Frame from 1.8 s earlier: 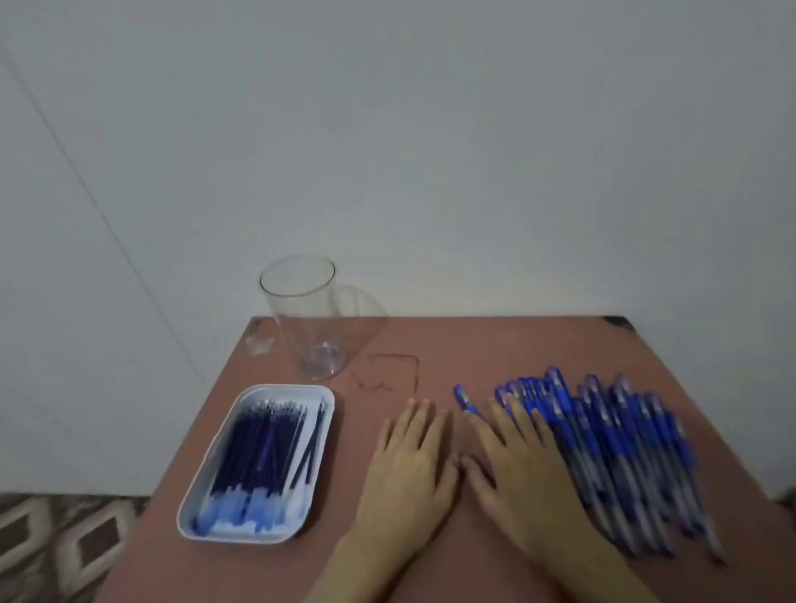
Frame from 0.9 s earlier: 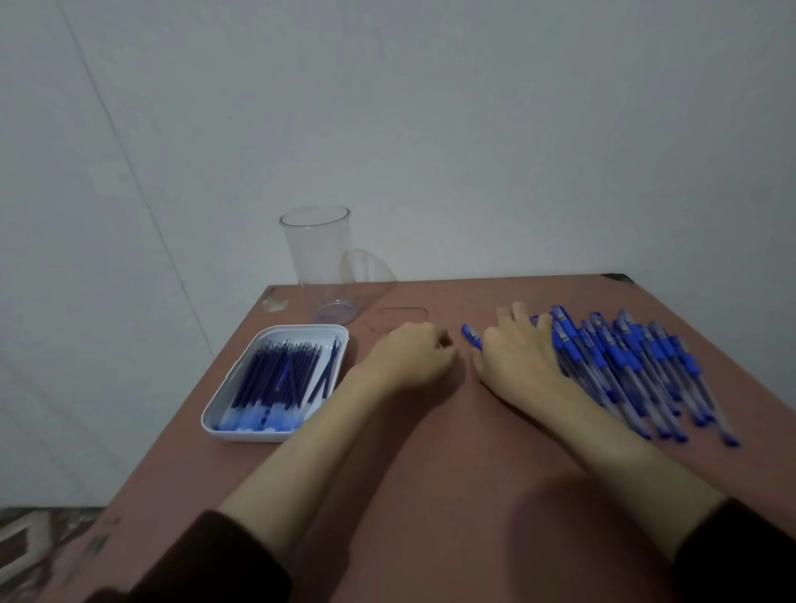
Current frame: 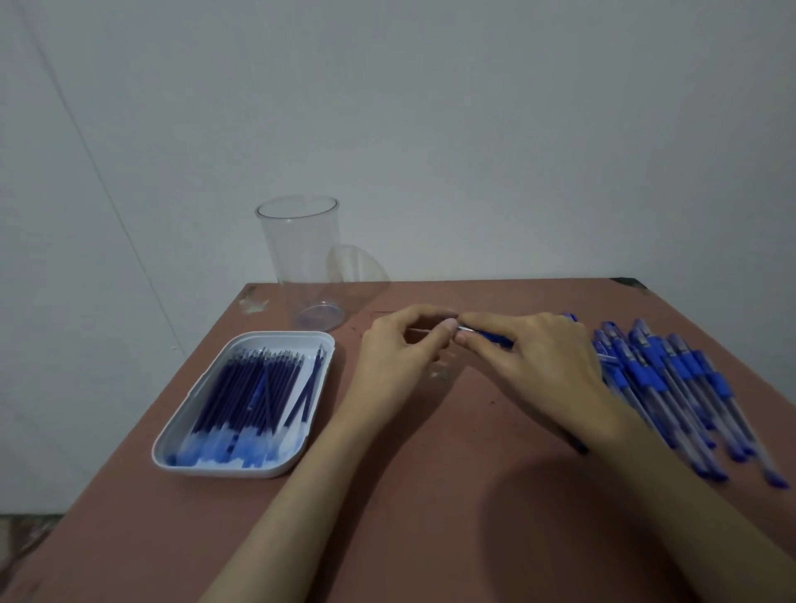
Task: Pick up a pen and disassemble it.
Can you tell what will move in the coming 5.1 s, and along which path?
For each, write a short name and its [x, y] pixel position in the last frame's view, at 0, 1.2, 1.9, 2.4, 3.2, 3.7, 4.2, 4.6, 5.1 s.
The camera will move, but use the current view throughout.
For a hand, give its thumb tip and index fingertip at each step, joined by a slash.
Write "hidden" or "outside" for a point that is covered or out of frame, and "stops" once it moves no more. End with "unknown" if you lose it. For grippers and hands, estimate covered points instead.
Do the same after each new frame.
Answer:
clear pen with blue grip: [507, 342] [484, 344] [488, 320] [511, 325] [512, 327] [535, 321] [480, 310] [453, 328] [462, 324]
clear and blue pen cap: [458, 328] [472, 405] stops
small metal pen tip cone: hidden [446, 291] [455, 290] [422, 315] [445, 377] stops
dark blue ink cartridge: hidden hidden hidden [461, 305] [459, 313] [458, 318] [420, 302] [410, 338] [428, 342]
left hand: [452, 323]/[462, 314] [449, 304]/[469, 292] [444, 307]/[437, 277] [430, 311]/[429, 308] [451, 341]/[445, 323] [423, 315]/[421, 298] [395, 299]/[386, 278] [363, 292]/[361, 269] [308, 374]/[290, 381]
right hand: [456, 327]/[448, 308] [468, 309]/[445, 335] [469, 308]/[465, 303] [482, 319]/[483, 313] [481, 324]/[479, 319] [513, 330]/[502, 321] [441, 296]/[438, 297] [430, 334]/[431, 338] [433, 318]/[429, 316]

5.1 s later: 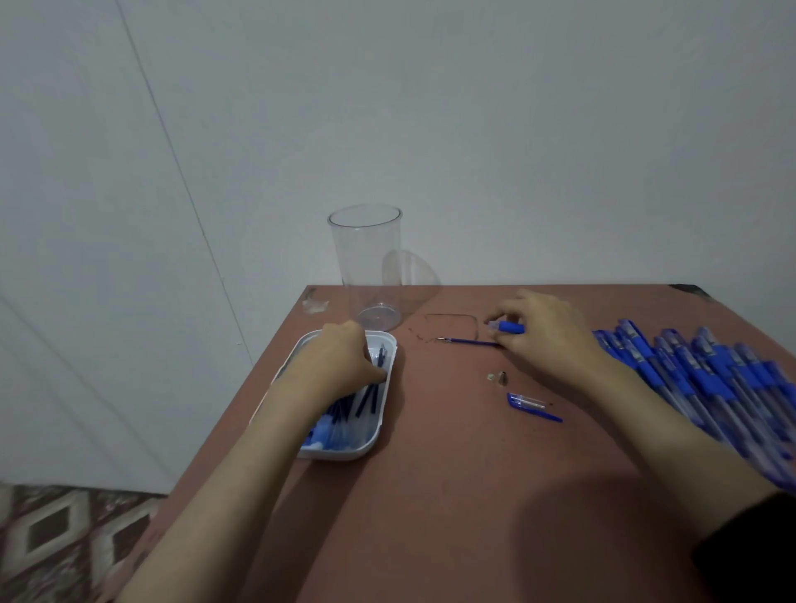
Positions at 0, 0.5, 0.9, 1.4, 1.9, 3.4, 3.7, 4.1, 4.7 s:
clear pen with blue grip: [519, 328] [540, 318] [547, 325] [545, 331] [547, 333] [555, 331] [552, 337] [542, 335] [573, 319]
small metal pen tip cone: [502, 378] [502, 378] [502, 378] [502, 378] [502, 378] [502, 378] [502, 378] [502, 378] [495, 344]
dark blue ink cartridge: hidden [383, 279] [443, 295] [440, 296] [441, 298] [447, 301] [446, 302] [469, 306] [573, 310]
left hand: [374, 371]/[357, 376] [383, 282]/[380, 288] [455, 295]/[435, 284] [455, 292]/[434, 280] [455, 294]/[433, 282] [460, 300]/[436, 290] [461, 301]/[438, 290] [485, 307]/[463, 298] [505, 370]/[516, 353]
right hand: [490, 322]/[485, 319] [509, 315]/[506, 311] [528, 320]/[514, 312] [523, 330]/[509, 320] [520, 333]/[509, 319] [524, 334]/[522, 323] [522, 339]/[519, 327] [512, 330]/[508, 323] [574, 275]/[547, 271]

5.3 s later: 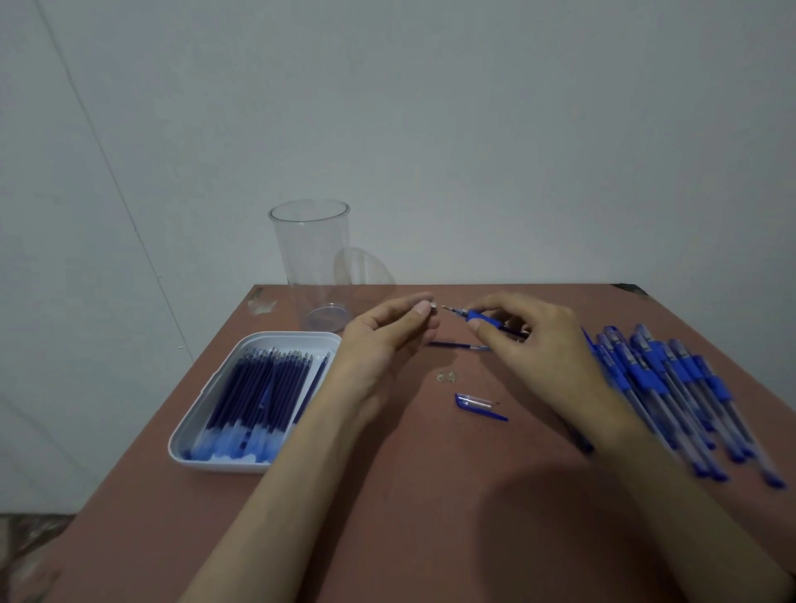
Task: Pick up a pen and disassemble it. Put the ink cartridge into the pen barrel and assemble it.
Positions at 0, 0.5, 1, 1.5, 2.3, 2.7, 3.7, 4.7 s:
clear pen with blue grip: [502, 327] [490, 332] [472, 333] [471, 324] [490, 327] [515, 307] [488, 332] [311, 130]
clear and blue pen cap: [479, 407] [479, 407] [479, 407] [479, 407] [479, 407] [453, 365] [435, 330] [331, 86]
small metal pen tip cone: [432, 306] [437, 315] [436, 305] [435, 294] [448, 277] [469, 283] hidden hidden
left hand: [430, 309]/[437, 299] [443, 319]/[441, 293] [452, 302]/[463, 305] [453, 291]/[458, 299] [451, 311]/[452, 297] [464, 370]/[461, 363] [448, 340]/[445, 326] [346, 244]/[260, 189]
right hand: [471, 320]/[464, 313] [461, 323]/[453, 313] [454, 313]/[441, 317] [449, 318]/[441, 316] [474, 309]/[467, 313] [503, 308]/[495, 296] [476, 338]/[464, 328] [322, 147]/[319, 122]

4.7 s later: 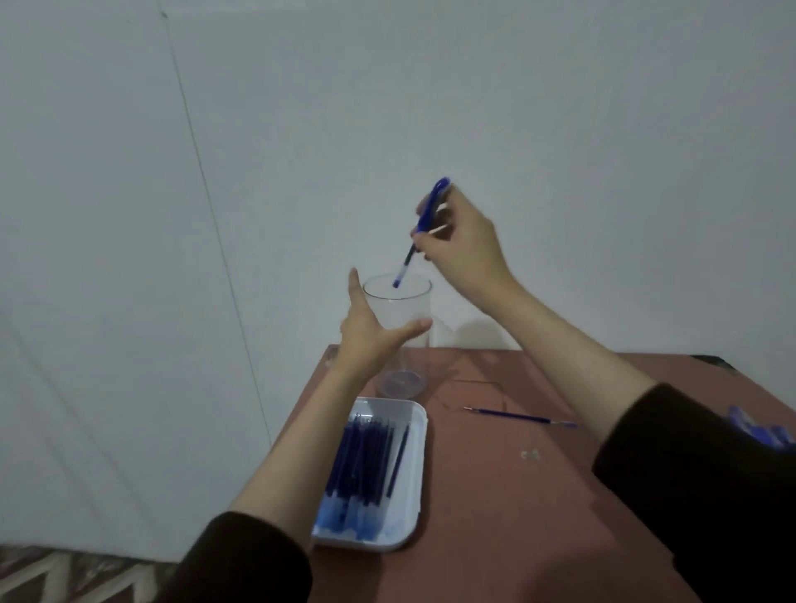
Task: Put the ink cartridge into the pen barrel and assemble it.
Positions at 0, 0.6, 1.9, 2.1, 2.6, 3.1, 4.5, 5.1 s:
clear pen with blue grip: [422, 231] [378, 334] [408, 343] stops
clear and blue pen cap: [439, 194] [372, 299] [392, 306] stops
clear pen with blue grip: hidden hidden [656, 478] [654, 479] [572, 407] [583, 422] [568, 428] [573, 416]
clear and blue pen cap: hidden hidden hidden hidden [531, 398] [534, 417] [574, 504] [574, 504]
left hand: [432, 320]/[353, 267] [426, 321]/[382, 297] [548, 418]/[563, 401] [539, 416]/[553, 403] [499, 391]/[508, 373] [520, 409]/[522, 399] [533, 386]/[543, 384] [526, 388]/[512, 363]
right hand: [420, 238]/[420, 218] [383, 295]/[375, 321] [612, 430]/[645, 425] [616, 432]/[646, 437] [547, 404]/[530, 398] [534, 407]/[520, 397] [544, 392]/[525, 416] [550, 387]/[538, 399]

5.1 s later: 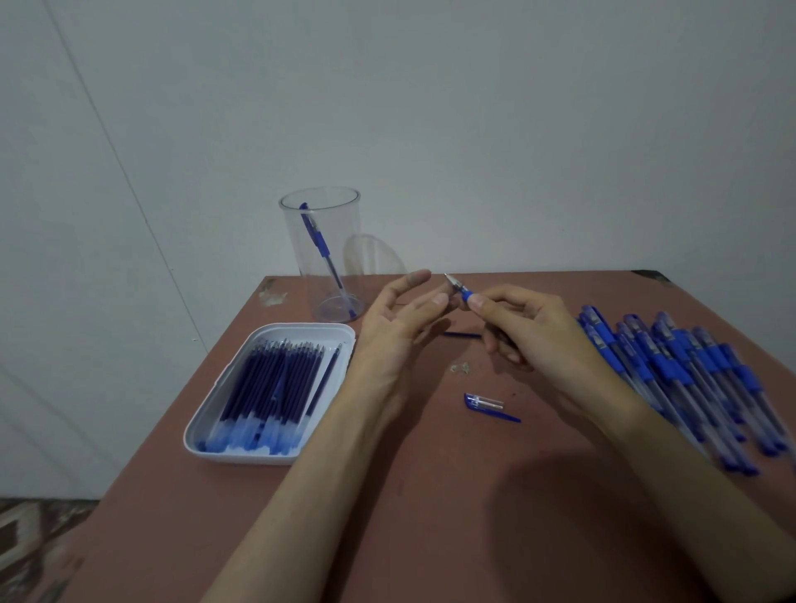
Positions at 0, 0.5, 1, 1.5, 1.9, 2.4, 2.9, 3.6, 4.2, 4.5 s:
clear pen with blue grip: [491, 322] [483, 319] [508, 321] [523, 325] [541, 316] [537, 318] [516, 328] [555, 313] [546, 317] [527, 327]
small metal pen tip cone: [451, 281] [442, 305] [421, 314] [436, 336] [447, 353] [461, 373] stops
bright blue ink cartridge: hidden hidden [453, 317] [470, 313] [491, 302] [490, 305] [452, 308] [453, 298] [447, 324] [447, 324]
left hand: [447, 298]/[435, 273] [451, 291]/[444, 309] [427, 291]/[431, 326] [424, 294]/[424, 293] [430, 307]/[427, 297] [461, 381]/[472, 352] [433, 298]/[437, 300] [430, 296]/[428, 285] [448, 331]/[455, 319] [438, 325]/[443, 315]
right hand: [470, 294]/[459, 308] [456, 319]/[457, 315] [489, 321]/[484, 319] [474, 323]/[463, 310] [504, 305]/[498, 312] [501, 306]/[493, 310] [474, 322]/[470, 322] [517, 300]/[508, 304] [511, 303]/[501, 307] [493, 317]/[482, 317]

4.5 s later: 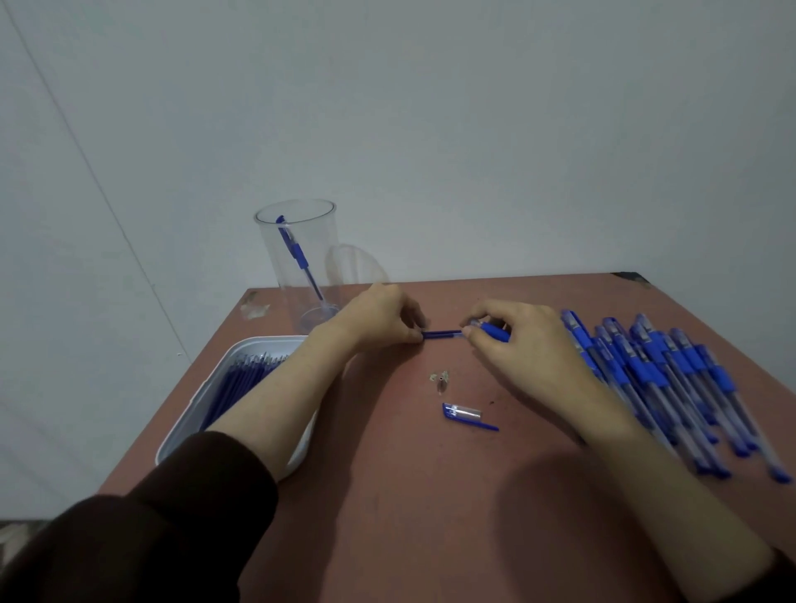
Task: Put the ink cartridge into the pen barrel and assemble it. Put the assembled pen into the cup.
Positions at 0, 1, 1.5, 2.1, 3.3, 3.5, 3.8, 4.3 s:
dark blue ink cartridge: [438, 337] [416, 338] stops
clear pen with blue grip: [502, 334] [475, 342] [474, 344] [475, 332] [496, 330] [500, 326] [486, 318] [483, 329]
small metal pen tip cone: [443, 384] [443, 384] [443, 384] [443, 384] [443, 384] [444, 382] [438, 328] [425, 312]
dark blue ink cartridge: [294, 398] [294, 398] [283, 400] [381, 296] [487, 324] [492, 319] hidden hidden
left hand: [419, 334]/[424, 323] [290, 347]/[274, 365] [313, 360]/[277, 369] [357, 282]/[366, 276] [441, 344]/[449, 325] [456, 378]/[458, 365] [440, 332]/[445, 325] [424, 311]/[428, 303]
right hand: [469, 325]/[459, 325] [461, 343]/[431, 314] [459, 344]/[429, 317] [456, 328]/[444, 322] [476, 295]/[458, 283] [482, 290]/[464, 279] [472, 300]/[457, 289] [455, 323]/[436, 309]

